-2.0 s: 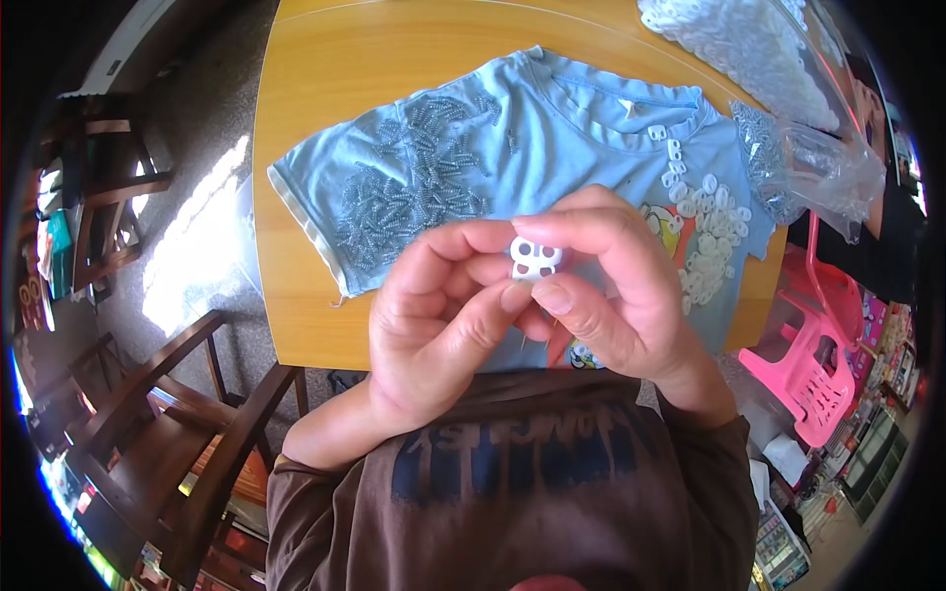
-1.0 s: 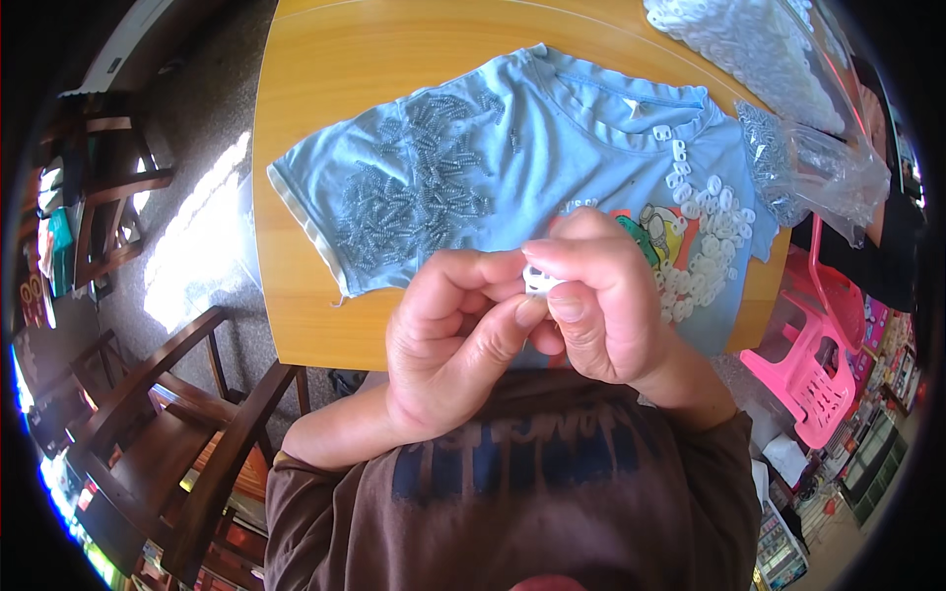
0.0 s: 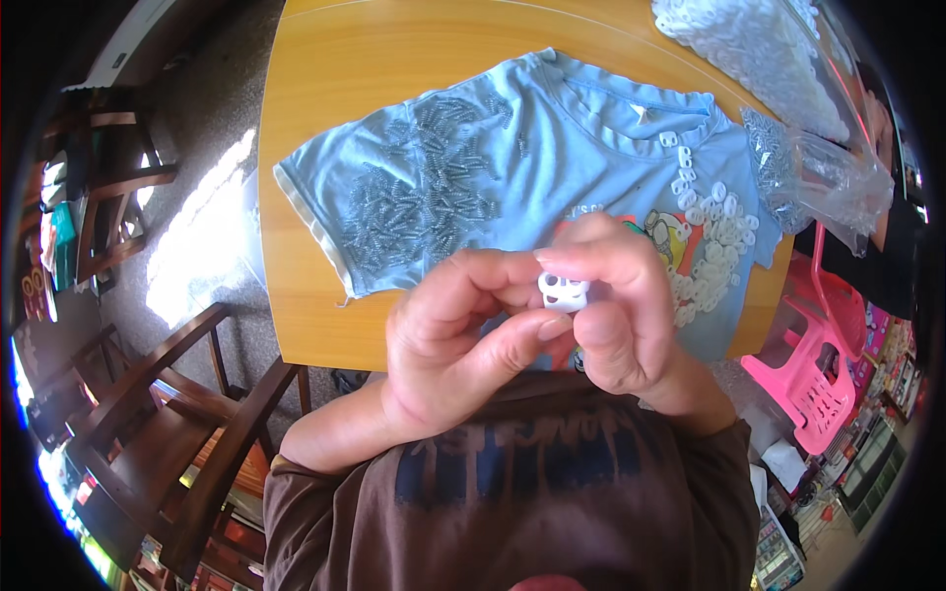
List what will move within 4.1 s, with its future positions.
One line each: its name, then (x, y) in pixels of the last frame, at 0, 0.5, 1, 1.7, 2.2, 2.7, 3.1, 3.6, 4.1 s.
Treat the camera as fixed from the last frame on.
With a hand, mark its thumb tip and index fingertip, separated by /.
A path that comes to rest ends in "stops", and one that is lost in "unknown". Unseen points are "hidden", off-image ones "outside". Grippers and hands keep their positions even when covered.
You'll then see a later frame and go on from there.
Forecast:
white plastic cord lock: (563, 291) (559, 305) (555, 308) hidden hidden hidden hidden hidden hidden
light blue dinosaur T-shirt: (562, 186) (562, 186) (562, 186) (562, 186) (562, 186) (562, 186) (562, 186) (625, 219) (631, 214)
left hand: (548, 335)/(542, 268) (549, 343)/(542, 297) (538, 346)/(530, 297) (192, 320)/(179, 301) (172, 295)/(156, 280) (597, 262)/(643, 233) (672, 325)/(715, 292) (679, 160)/(702, 142) (716, 126)/(729, 123)
right hand: (572, 302)/(549, 265) (570, 302)/(557, 279) (561, 302)/(547, 284) (675, 260)/(650, 203) (722, 225)/(707, 189) (806, 226)/(798, 197) (781, 240)/(776, 222) (738, 267)/(751, 259) (758, 275)/(763, 265)

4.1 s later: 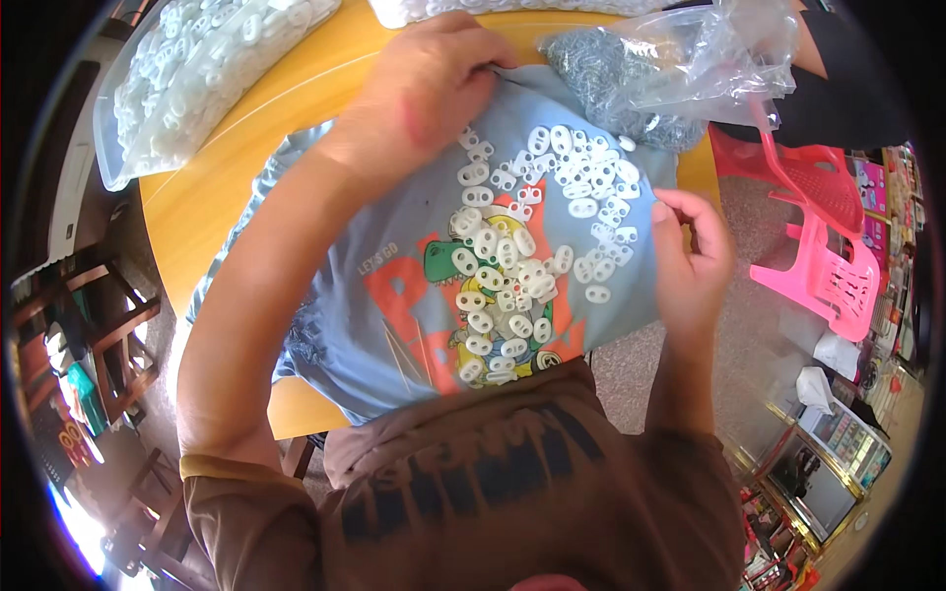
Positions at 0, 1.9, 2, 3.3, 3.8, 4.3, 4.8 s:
pile of white plastic cord lock parts: (529, 236) (511, 247) (507, 251) (483, 254) (486, 223) (461, 229) (461, 221)
left hand: (495, 78)/(515, 62) (473, 79)/(481, 56) (472, 77)/(481, 54) (526, 407)/(571, 371) (458, 330)/(513, 254) (523, 368)/(573, 311) (462, 349)/(497, 311)
right hand: (658, 207)/(660, 192) (658, 174)/(661, 156) (674, 175)/(676, 154) (602, 297)/(626, 247) (612, 295)/(626, 242) (614, 290)/(628, 243) (604, 295)/(615, 271)

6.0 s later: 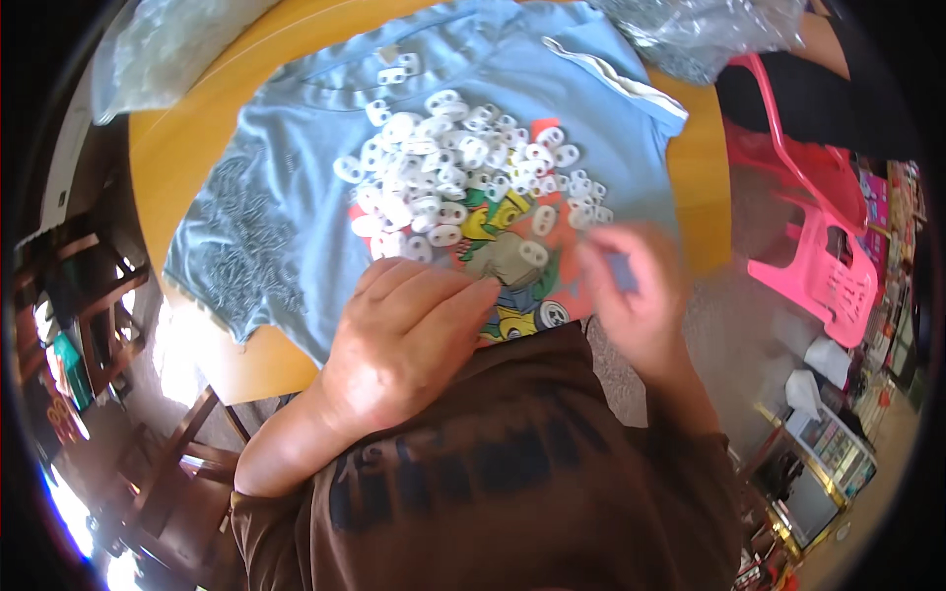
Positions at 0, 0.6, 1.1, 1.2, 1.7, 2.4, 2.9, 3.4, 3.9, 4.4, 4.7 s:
small white cord lock plunger: hidden (599, 211) (438, 298) (389, 294) (308, 336) (320, 327) (321, 323) (318, 321) (271, 305) (234, 290) (238, 292)
small metal spring: hidden hidden hidden hidden hidden hidden (273, 188) (274, 198) (255, 247) (251, 270) (249, 272)
left hand: (464, 312)/(490, 285) (463, 337)/(494, 306) (425, 322)/(420, 269) (387, 325)/(379, 284) (311, 341)/(282, 323) (324, 334)/(296, 314) (325, 331)/(299, 312) (322, 330)/(298, 309) (276, 320)/(263, 300) (236, 308)/(233, 285) (231, 306)/(239, 283)
right hand: (584, 252)/(597, 235) (611, 225)/(618, 206) (464, 294)/(453, 282) (413, 293)/(401, 282) (299, 241)/(277, 229) (309, 183)/(304, 176) (288, 183)/(279, 177) (286, 187)/(282, 177) (273, 243)/(253, 233) (268, 274)/(240, 260) (278, 236)/(250, 217)

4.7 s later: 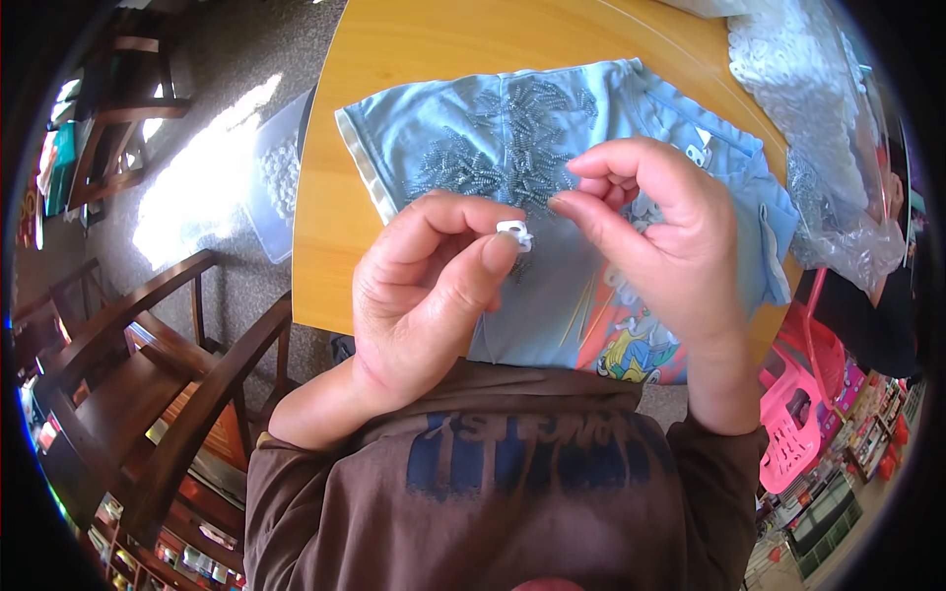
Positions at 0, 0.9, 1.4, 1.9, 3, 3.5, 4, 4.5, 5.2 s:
small white cord lock plunger: (513, 233) (535, 234) (534, 237) (543, 249) (512, 236) (513, 215) (558, 437) (565, 537) (560, 510)
small metal spring: (566, 232) (556, 235) (560, 238) (556, 254) (527, 237) (528, 213) (580, 431) (584, 536) (578, 510)
white oval cord lock shell: hidden hidden hidden hidden hidden (645, 287) (671, 378) (613, 540) (608, 500)
left hand: (499, 244)/(508, 220) (524, 256)/(532, 227) (521, 255)/(533, 234) (529, 270)/(535, 254) (506, 243)/(511, 221) (506, 228)/(511, 204) (541, 451)/(553, 426) (548, 541)/(558, 532) (549, 512)/(554, 504)
right hand: (575, 207)/(578, 173) (579, 248)/(573, 229) (574, 248)/(569, 218) (581, 254)/(569, 232) (683, 289)/(696, 284) (654, 295)/(666, 298) (674, 391)/(676, 362) (630, 547)/(618, 524) (621, 511)/(602, 480)

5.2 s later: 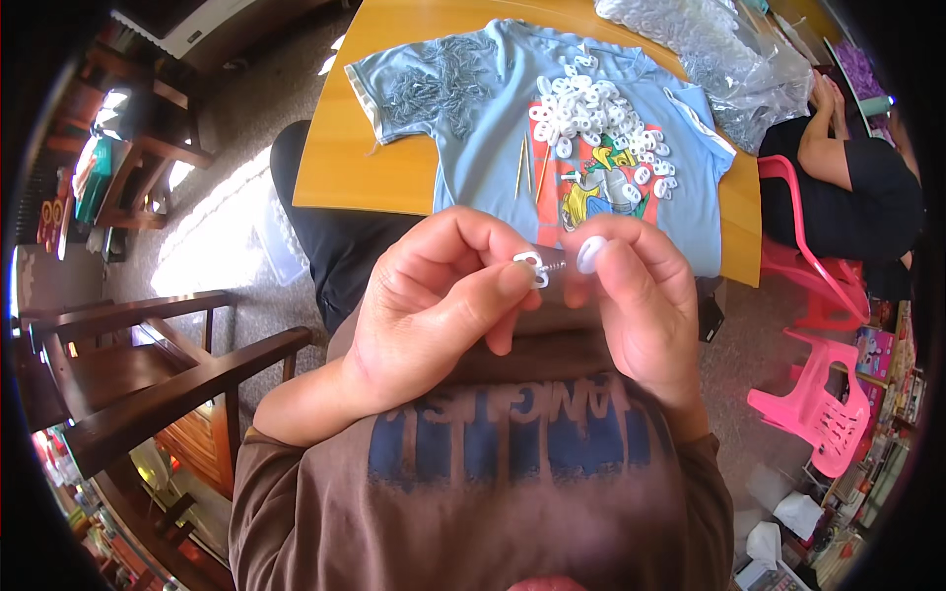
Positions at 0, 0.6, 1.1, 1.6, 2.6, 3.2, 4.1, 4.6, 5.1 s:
small white cord lock plunger: (531, 269) (541, 269) (544, 266) (548, 262) (549, 263) (553, 256) (572, 279) (568, 279) (561, 271)
white oval cord lock shell: (590, 254) (580, 256) (566, 260) (567, 251) (564, 250) (565, 245) (579, 265) (573, 269) (565, 264)
left hand: (514, 265)/(520, 261) (525, 272)/(530, 265) (529, 273)/(533, 267) (535, 271)/(541, 263) (532, 275)/(538, 234) (537, 278)/(549, 208) (542, 302)/(565, 230) (540, 306)/(561, 244) (537, 298)/(552, 251)
right hand: (610, 252)/(570, 230) (595, 250)/(563, 230) (572, 260)/(565, 227) (580, 263)/(572, 227) (576, 264)/(572, 229) (571, 271)/(573, 221) (570, 298)/(580, 229) (569, 297)/(577, 236) (561, 286)/(567, 241)

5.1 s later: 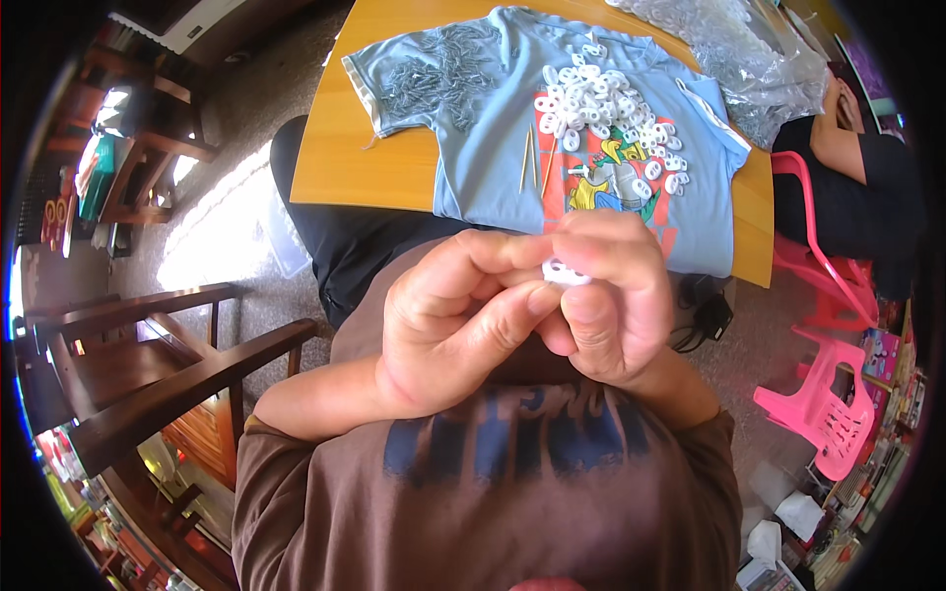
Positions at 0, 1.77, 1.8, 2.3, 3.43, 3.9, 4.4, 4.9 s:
small white cord lock plunger: hidden hidden hidden (600, 104) (593, 99) (602, 107) (542, 112) (495, 89)
left hand: (536, 304)/(552, 254) (640, 170)/(648, 162) (639, 170)/(646, 163) (592, 111)/(598, 98) (580, 120)/(597, 110) (580, 100)/(588, 91) (519, 115)/(528, 99) (479, 99)/(484, 82)
right hand: (562, 292)/(568, 245) (481, 321)/(481, 304) (484, 320)/(484, 303) (480, 314)/(477, 299) (538, 242)/(533, 239) (592, 159)/(595, 136) (559, 123)/(558, 91) (527, 107)/(527, 78)

